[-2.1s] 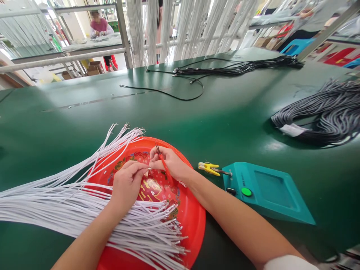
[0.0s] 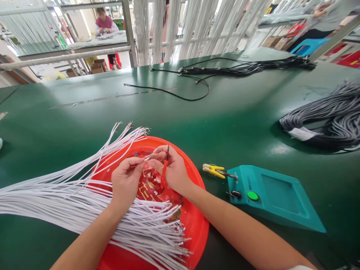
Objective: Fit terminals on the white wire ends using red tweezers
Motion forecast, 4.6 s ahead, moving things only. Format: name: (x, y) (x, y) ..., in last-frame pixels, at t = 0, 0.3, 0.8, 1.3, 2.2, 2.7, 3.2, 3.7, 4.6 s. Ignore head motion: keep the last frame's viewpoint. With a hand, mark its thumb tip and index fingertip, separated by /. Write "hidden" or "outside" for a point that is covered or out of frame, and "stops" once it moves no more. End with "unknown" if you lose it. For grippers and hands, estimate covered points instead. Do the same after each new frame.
right hand: (151, 160)/(156, 155) (151, 161)/(153, 156) (151, 159)/(156, 152) (157, 163)/(151, 153) (154, 162)/(152, 154) (152, 165)/(148, 158) (149, 163)/(151, 154) (154, 159)/(153, 153) (155, 163)/(150, 155)

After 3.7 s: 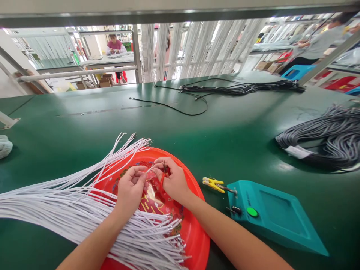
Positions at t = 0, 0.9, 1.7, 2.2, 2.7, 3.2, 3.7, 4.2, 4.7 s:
red-handled scissors: (164, 177) (162, 178) (156, 184) (155, 186) (167, 179) (157, 184) (156, 187) (159, 181) (156, 186)
left hand: (148, 173)/(145, 171) (151, 173)/(147, 170) (147, 174)/(146, 174) (147, 177)/(148, 177) (145, 174)/(146, 174) (148, 175)/(147, 175) (146, 177)/(148, 177) (145, 172)/(144, 172) (147, 176)/(148, 176)
right hand: (157, 169)/(156, 163) (157, 174)/(153, 165) (151, 181)/(151, 178) (154, 184)/(153, 182) (159, 168)/(159, 166) (150, 182)/(153, 181) (153, 184)/(153, 182) (154, 180)/(152, 177) (152, 184)/(153, 183)

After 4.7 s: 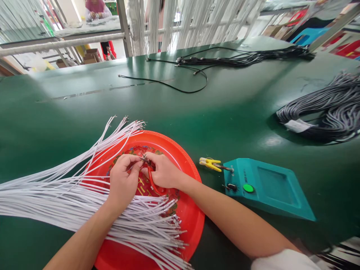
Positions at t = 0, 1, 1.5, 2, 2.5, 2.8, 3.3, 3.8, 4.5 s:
red-handled scissors: (150, 171) (165, 157) (163, 158) (162, 160) (151, 165) (151, 166) (151, 167) (152, 167) (161, 160)
right hand: (146, 170)/(148, 168) (149, 153)/(153, 147) (147, 155)/(151, 149) (150, 152)/(153, 149) (154, 163)/(148, 155) (154, 163)/(149, 157) (152, 162)/(148, 159) (150, 165)/(146, 157) (145, 156)/(150, 149)

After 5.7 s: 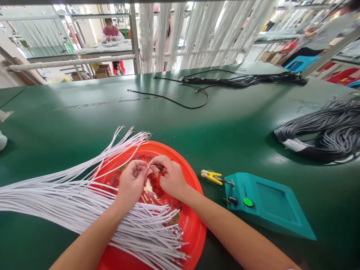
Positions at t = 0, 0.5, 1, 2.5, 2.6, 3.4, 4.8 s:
red-handled scissors: (160, 174) (161, 170) (161, 171) (167, 168) (164, 170) (163, 169) (177, 154)
left hand: (148, 169)/(146, 166) (145, 167)/(143, 165) (147, 168)/(145, 167) (147, 166)/(144, 165) (148, 167)/(144, 166) (145, 167)/(143, 165) (141, 192)/(143, 182)
right hand: (154, 168)/(151, 166) (153, 165)/(155, 160) (154, 168)/(150, 162) (154, 163)/(155, 156) (153, 164)/(155, 158) (150, 164)/(155, 158) (169, 149)/(172, 145)

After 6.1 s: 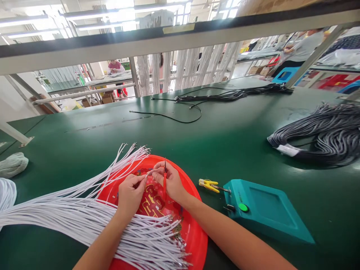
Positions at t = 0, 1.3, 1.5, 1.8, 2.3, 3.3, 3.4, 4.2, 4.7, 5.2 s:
red-handled scissors: (165, 178) (164, 174) (163, 181) (161, 183) (162, 181) (158, 188) (160, 186) (159, 184) (163, 179) (159, 183)
right hand: (152, 173)/(156, 170) (157, 170)/(157, 169) (154, 173)/(153, 170) (150, 179)/(151, 177) (150, 177)/(155, 173) (156, 186)/(149, 184) (154, 180)/(152, 175) (152, 178)/(152, 177) (152, 174)/(156, 170) (151, 180)/(150, 176)

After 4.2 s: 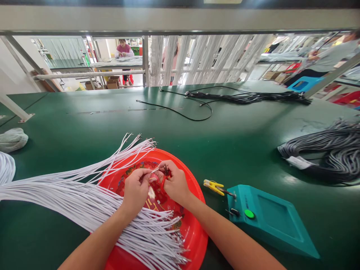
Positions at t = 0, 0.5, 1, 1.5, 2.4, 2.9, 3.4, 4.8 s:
red-handled scissors: (165, 178) (169, 174) (165, 177) (169, 176) (169, 178) (167, 178) (164, 179) (172, 172)
right hand: (158, 172)/(159, 171) (159, 167)/(162, 164) (157, 174)/(156, 170) (159, 169)/(162, 162) (156, 177)/(157, 169) (159, 172)/(158, 168) (157, 175)/(156, 170) (162, 167)/(164, 163)

